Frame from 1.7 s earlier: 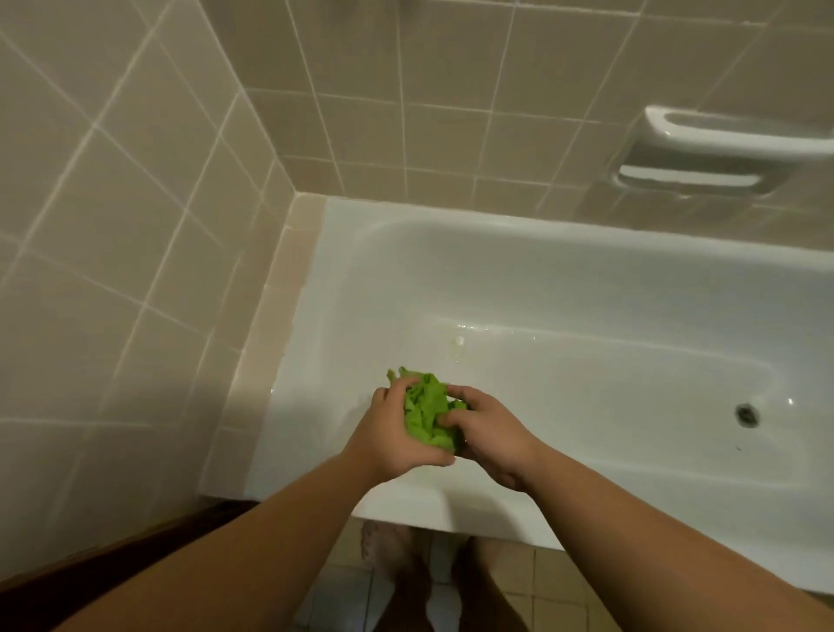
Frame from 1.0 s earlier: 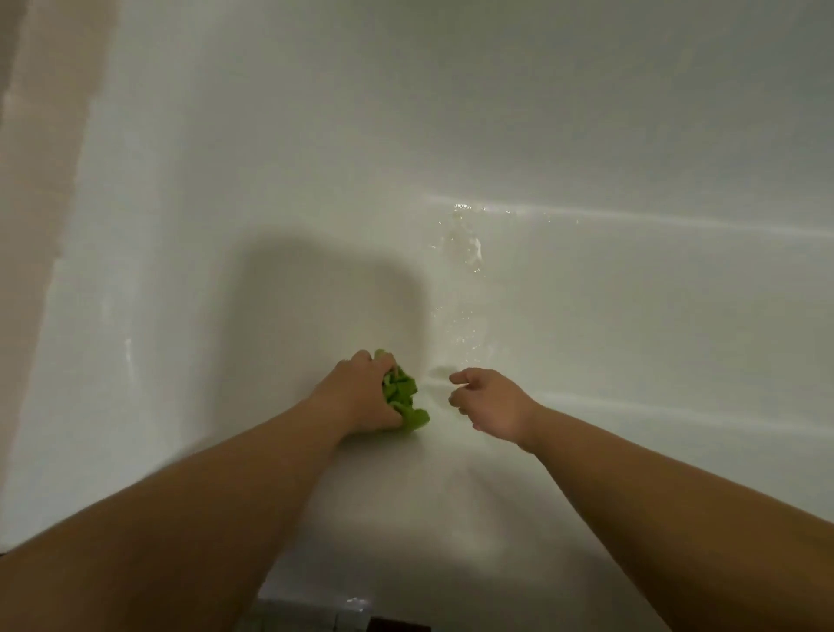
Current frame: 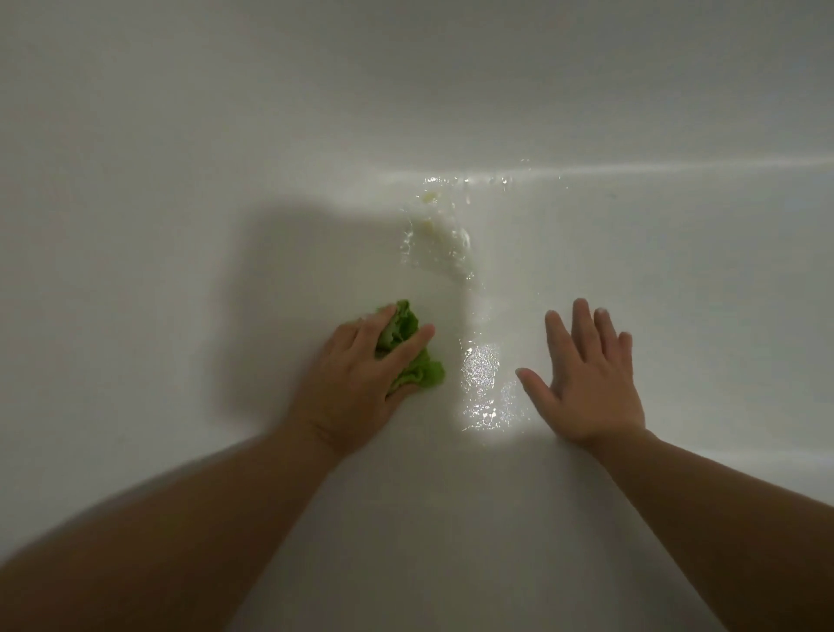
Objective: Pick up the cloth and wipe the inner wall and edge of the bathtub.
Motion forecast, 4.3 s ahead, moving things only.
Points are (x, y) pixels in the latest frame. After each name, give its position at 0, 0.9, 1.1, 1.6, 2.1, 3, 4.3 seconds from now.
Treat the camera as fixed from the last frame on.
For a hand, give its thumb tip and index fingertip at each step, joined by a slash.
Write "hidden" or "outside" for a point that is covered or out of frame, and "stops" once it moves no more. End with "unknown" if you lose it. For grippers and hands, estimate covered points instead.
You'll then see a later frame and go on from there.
green cloth: (401, 348) (381, 238) (425, 206) (411, 222) (431, 384) (461, 407) (464, 305)
left hand: (412, 377)/(417, 325) (395, 255)/(375, 209) (442, 227)/(421, 174) (423, 239)/(403, 195) (435, 416)/(438, 365) (478, 447)/(466, 379) (484, 335)/(459, 281)
right hand: (526, 366)/(556, 315) (534, 358)/(565, 307) (534, 357)/(564, 306) (567, 364)/(604, 316) (576, 370)/(608, 322) (583, 378)/(613, 330) (583, 365)/(613, 316)

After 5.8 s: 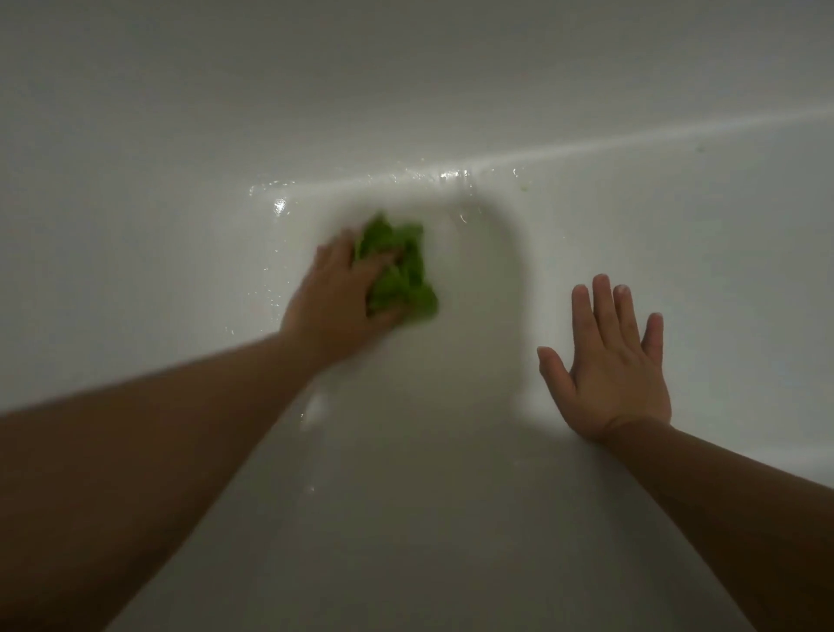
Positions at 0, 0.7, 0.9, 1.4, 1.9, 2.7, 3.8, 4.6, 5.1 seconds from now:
green cloth: (395, 268) (447, 351) (460, 205) (491, 355) (566, 242) (599, 203) (650, 327) (676, 324) (642, 188)
left hand: (412, 303)/(399, 244) (457, 393)/(449, 336) (486, 242)/(460, 181) (510, 394)/(491, 336) (589, 288)/(566, 235) (614, 254)/(595, 197) (670, 371)/(649, 307) (696, 370)/(675, 314) (662, 231)/(647, 169)
right hand: (551, 345)/(587, 290) (604, 353)/(627, 301) (604, 346)/(630, 293) (648, 359)/(681, 307) (654, 351)/(683, 303) (694, 326)/(684, 278) (721, 340)/(755, 285) (766, 338)/(773, 281) (767, 330)/(780, 271)

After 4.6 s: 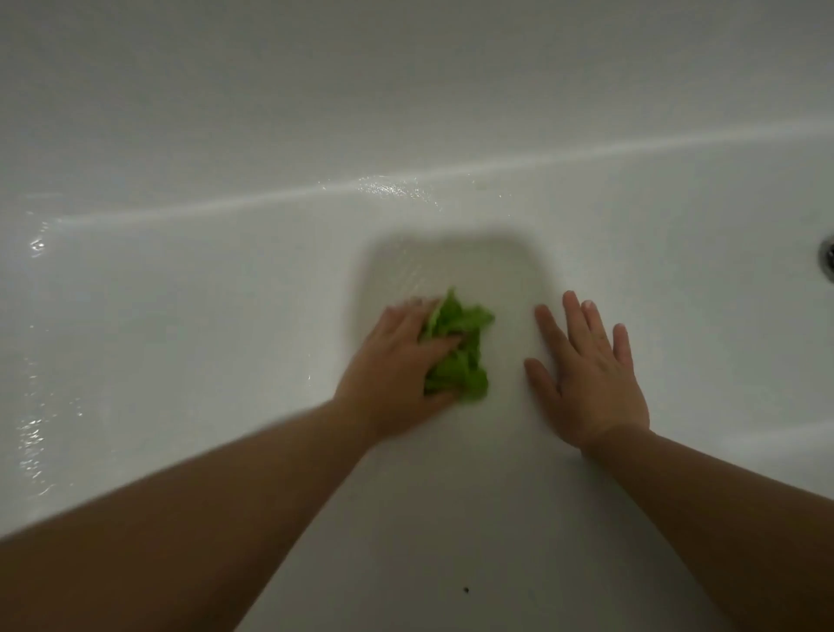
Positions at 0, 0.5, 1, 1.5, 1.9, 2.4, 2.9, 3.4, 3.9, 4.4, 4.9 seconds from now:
green cloth: (455, 347) (424, 220) (424, 357) (425, 312) (513, 314) (463, 203) (487, 341) (540, 325) (503, 233) (566, 369) (544, 196)
left hand: (465, 390)/(460, 337) (442, 260)/(430, 203) (431, 359)/(429, 344) (438, 353)/(425, 303) (525, 348)/(509, 299) (489, 228)/(460, 174) (497, 375)/(485, 328) (545, 362)/(534, 319) (514, 271)/(505, 214) (573, 410)/(559, 363) (567, 238)/(542, 189)
right hand: (535, 358)/(547, 305) (538, 350)/(555, 296) (540, 345)/(561, 292) (542, 351)/(569, 297) (556, 348)/(573, 295) (588, 340)/(608, 289) (607, 348)/(625, 300) (622, 331)/(627, 289) (638, 352)/(648, 307) (652, 342)/(648, 296) (644, 332)/(645, 284)

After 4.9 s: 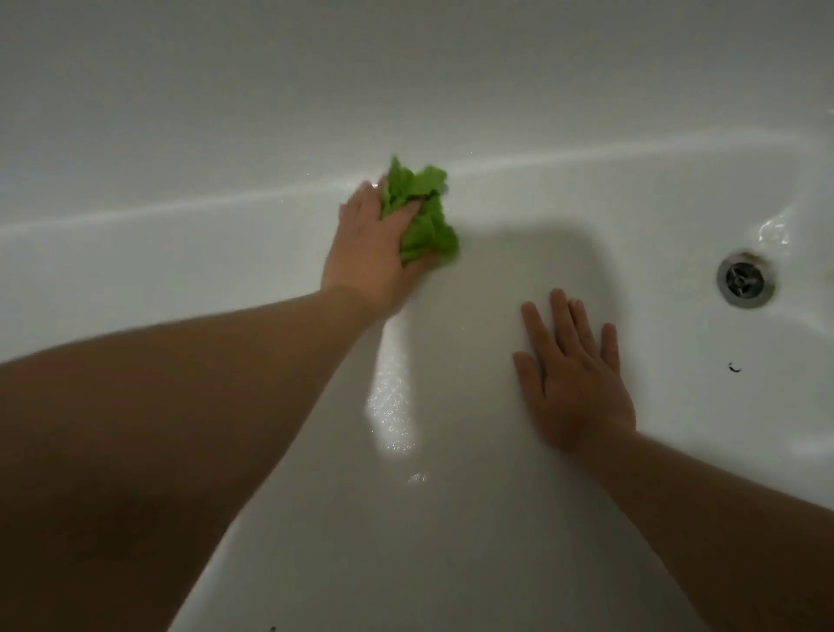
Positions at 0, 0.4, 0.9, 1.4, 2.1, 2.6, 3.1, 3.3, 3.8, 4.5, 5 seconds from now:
green cloth: (417, 212) (479, 440) (490, 218) (494, 302) (477, 335) (450, 222) (479, 220) (506, 270) (538, 365) (405, 418) (509, 375)
left hand: (443, 255)/(423, 205) (480, 490)/(477, 433) (502, 263)/(486, 208) (424, 392)/(400, 321) (406, 360)/(393, 300) (400, 354)/(391, 298) (400, 366)/(391, 305) (406, 374)/(391, 309) (391, 396)/(390, 339) (329, 401)/(325, 349) (381, 388)/(358, 332)
right hand: (525, 353)/(533, 303) (549, 372)/(556, 320) (565, 340)/(570, 289) (494, 360)/(505, 285) (463, 380)/(453, 325) (435, 261)/(433, 208) (468, 265)/(467, 205) (486, 306)/(493, 252) (526, 408)/(518, 347) (396, 428)/(396, 387) (491, 412)/(503, 354)

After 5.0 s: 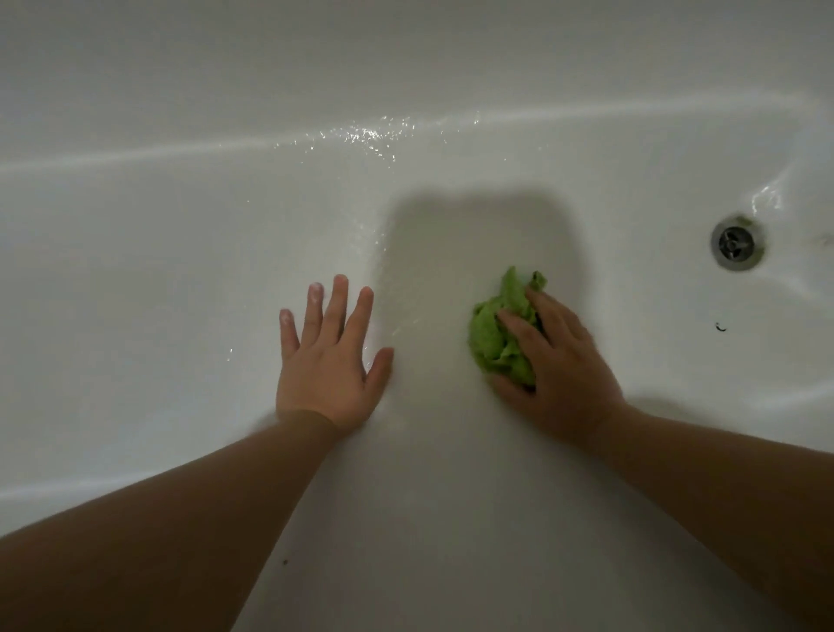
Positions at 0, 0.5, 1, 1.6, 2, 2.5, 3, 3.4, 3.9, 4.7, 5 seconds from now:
green cloth: (509, 331) (578, 200) (562, 136) (646, 169) (654, 128) (690, 110) (735, 110) (745, 147) (752, 105) (799, 231) (811, 253)
left hand: (384, 342)/(361, 287) (460, 304)/(436, 244) (466, 282)/(449, 224) (488, 270)/(471, 211) (529, 247)/(510, 182) (573, 225)/(559, 158) (587, 225)/(577, 158) (590, 224)/(581, 158) (594, 222)/(590, 158) (607, 218)/(603, 152) (599, 240)/(586, 174)
right hand: (491, 366)/(504, 311) (549, 232)/(577, 181) (538, 166)/(563, 113) (607, 188)/(655, 141) (617, 154)/(661, 102) (654, 137)/(696, 87) (703, 137)/(740, 87) (703, 163)/(751, 118) (713, 119)/(758, 77) (754, 252)/(794, 214) (772, 273)/(800, 235)

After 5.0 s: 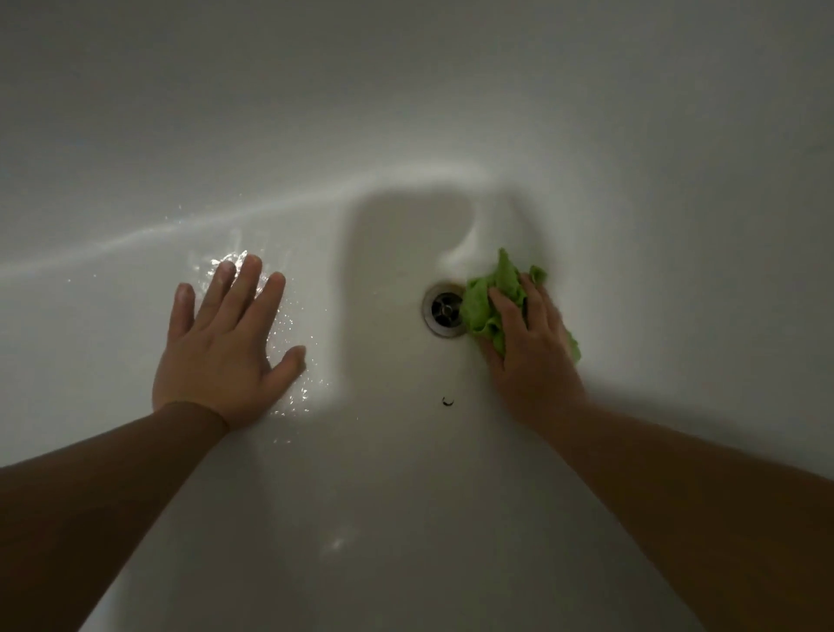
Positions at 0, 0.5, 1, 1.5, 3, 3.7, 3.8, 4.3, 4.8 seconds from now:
green cloth: (508, 308) (465, 389) (382, 416) (349, 379) (508, 354) (392, 480) (376, 492) hidden hidden
left hand: (298, 347)/(270, 275) (281, 427)/(251, 355) (235, 487)/(202, 417) (241, 476)/(200, 406) (259, 393)/(230, 328) outside/(117, 512) outside/(31, 551) unknown
right hand: (485, 332)/(499, 291) (449, 423)/(457, 362) (356, 455)/(371, 390) (315, 409)/(336, 357) (479, 376)/(507, 338) (378, 515)/(397, 459) (358, 544)/(380, 468) unknown

